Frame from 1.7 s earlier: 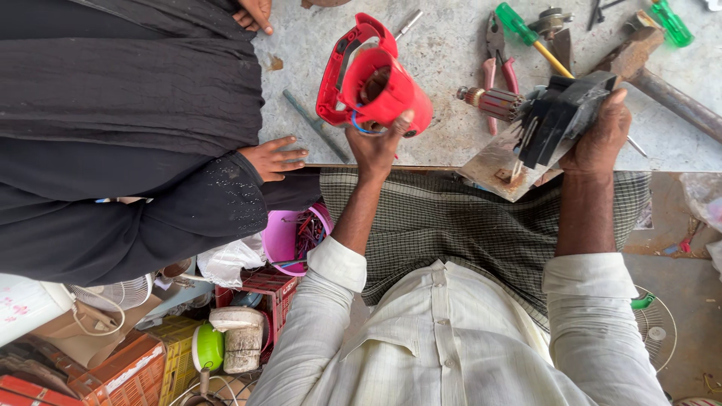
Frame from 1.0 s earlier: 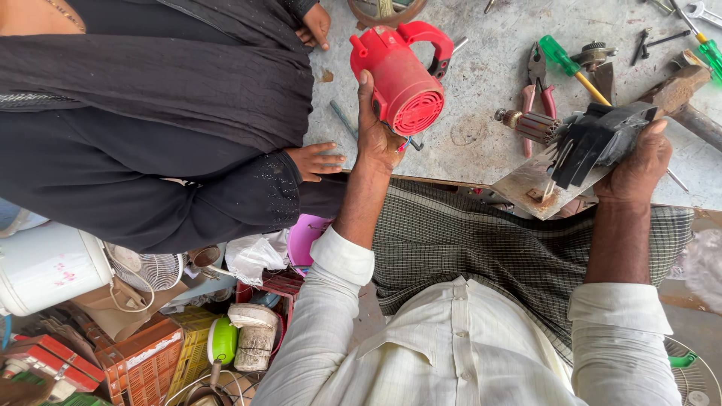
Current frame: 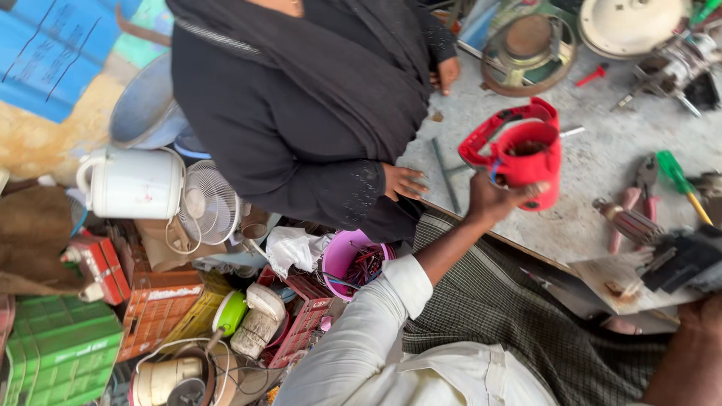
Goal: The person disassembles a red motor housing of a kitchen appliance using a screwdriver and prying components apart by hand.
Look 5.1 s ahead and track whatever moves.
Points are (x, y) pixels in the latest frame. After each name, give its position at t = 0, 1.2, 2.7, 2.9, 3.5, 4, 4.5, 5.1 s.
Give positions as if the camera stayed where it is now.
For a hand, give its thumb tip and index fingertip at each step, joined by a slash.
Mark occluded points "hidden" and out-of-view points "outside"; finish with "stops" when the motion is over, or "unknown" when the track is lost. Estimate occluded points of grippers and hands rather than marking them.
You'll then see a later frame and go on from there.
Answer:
red motor housing with handle: (519, 156) (521, 158) (546, 155) stops
black gearbox with armature and metal base plate: (668, 262) (678, 274) (692, 271) (695, 264) (628, 239) (630, 239) (654, 232) (592, 237)
left hand: (540, 188)/(524, 167) (519, 212)/(499, 183) (588, 281)/(591, 265) (586, 265)/(590, 249) (589, 253)/(580, 216) (581, 242)/(579, 213) (597, 260)/(594, 223) (593, 287)/(587, 246)
right hand: outside/(679, 266) outside outside outside (695, 254)/(695, 250) (680, 243)/(673, 250) (717, 244)/(693, 252) (592, 275)/(602, 271)

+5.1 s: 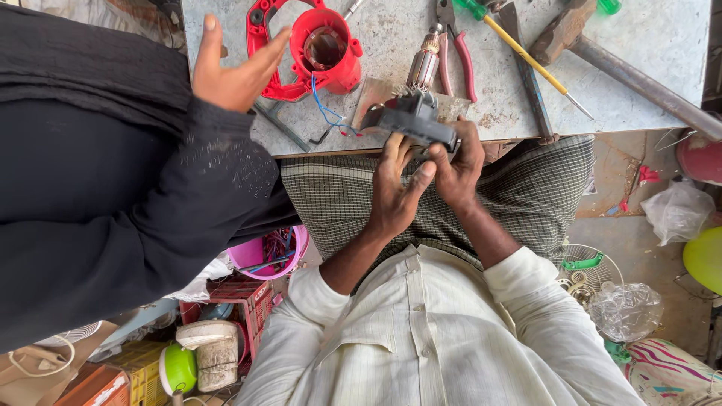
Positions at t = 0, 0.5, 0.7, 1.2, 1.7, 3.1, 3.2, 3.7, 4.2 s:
red motor housing with handle: (314, 50) (314, 50) (314, 50) (314, 50) (314, 50) (338, 30) (334, 33) (338, 42) (294, 108)
black gearbox with armature and metal base plate: (414, 111) (390, 119) (388, 121) (385, 121) (403, 118) (419, 128) (420, 129) (418, 137) (407, 121)
left hand: (430, 167)/(413, 123) (398, 154)/(385, 139) (392, 152)/(380, 131) (389, 159)/(373, 151) (370, 159)/(365, 150) (379, 91)/(367, 71) (383, 105)/(374, 87) (381, 111)/(379, 101) (311, 158)/(306, 150)
right hand: (435, 145)/(444, 133) (399, 182)/(409, 158) (399, 181)/(404, 157) (405, 177)/(404, 156) (422, 168)/(418, 150) (427, 165)/(427, 148) (427, 165)/(427, 148) (425, 166)/(426, 149) (430, 169)/(431, 152)

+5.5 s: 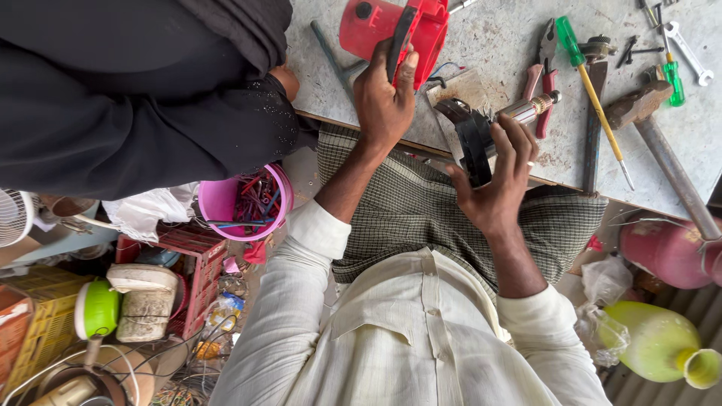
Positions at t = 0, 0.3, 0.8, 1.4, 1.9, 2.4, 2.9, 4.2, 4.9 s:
red motor housing with handle: (395, 32) (385, 26) (373, 23) (374, 20) (392, 29) stops
black gearbox with armature and metal base plate: (481, 131) (478, 127) (534, 107) (615, 95) (615, 90) (571, 106) (496, 96) (472, 124) (470, 112)
left hand: (414, 57)/(405, 41) (414, 48)/(406, 34) (432, 23)/(420, 14) (453, 18)/outside (370, 114)/(358, 72) (362, 165)/(375, 147) (373, 164)/(384, 147) (413, 172)/(415, 151) (471, 148)/(453, 110)
right hand: (448, 167)/(497, 128) (457, 147)/(495, 111) (555, 101)/(570, 80) (674, 101)/(653, 78) (677, 108)/(657, 76) (621, 109)/(619, 82) (516, 88)/(533, 68) (500, 128)/(518, 108) (518, 179)/(535, 165)

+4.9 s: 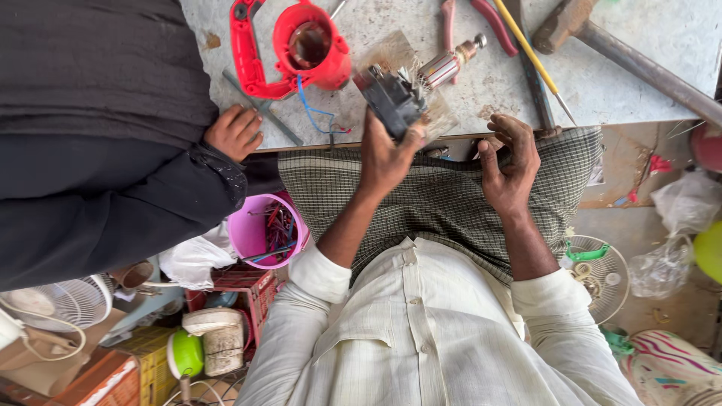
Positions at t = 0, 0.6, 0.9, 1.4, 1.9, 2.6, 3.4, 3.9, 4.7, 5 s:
black gearbox with armature and metal base plate: (403, 92) (394, 85) (398, 82) (395, 85) (389, 85) (388, 83) (392, 89) stops
left hand: (421, 126)/(391, 94) (367, 111)/(358, 68) (390, 100)/(374, 73) (397, 104)/(374, 85) (391, 104)/(366, 86) (390, 103)/(362, 78) (292, 132)/(320, 89) (319, 142)/(308, 103) (352, 171)/(335, 131) (355, 178)/(342, 137)

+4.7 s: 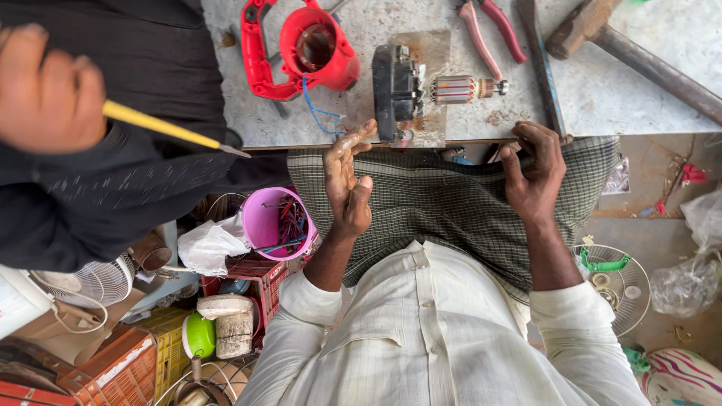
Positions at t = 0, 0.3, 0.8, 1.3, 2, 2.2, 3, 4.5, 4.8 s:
left hand: (365, 174)/(351, 133) (368, 182)/(357, 139) (356, 175)/(344, 140) (358, 176)/(346, 141) (353, 186)/(343, 145) (324, 198)/(312, 162) (335, 184)/(324, 143) outside outside
right hand: (503, 145)/(520, 129) (499, 146)/(517, 129) (501, 147)/(518, 130) (498, 147)/(516, 129) (505, 155)/(518, 138) (499, 153)/(513, 139) (511, 147)/(526, 129) (669, 52)/(699, 28) (677, 46)/(713, 20)

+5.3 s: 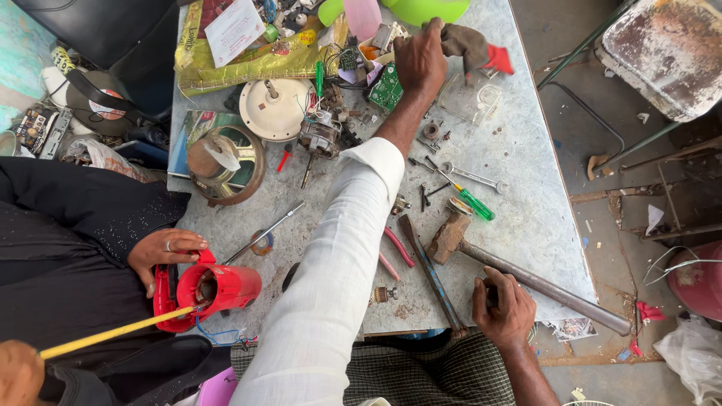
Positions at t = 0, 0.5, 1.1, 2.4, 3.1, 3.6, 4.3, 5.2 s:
brown work glove with red cuff: (472, 48) (405, 100) (376, 165) (230, 295) stops
left hand: (433, 44)/(437, 23) (371, 84)/(370, 70) (358, 166)/(344, 140) (306, 394)/(275, 367) (296, 387)/(270, 370) (259, 385)/(235, 376) (162, 379)/(143, 359) (199, 377)/(189, 366)
right hand: (479, 279)/(488, 267) (471, 279)/(478, 269) (469, 267)/(473, 266) (457, 259)/(464, 252) (461, 251)/(466, 245) (461, 253)/(469, 246) (465, 247)/(472, 239) (480, 244)/(491, 246)

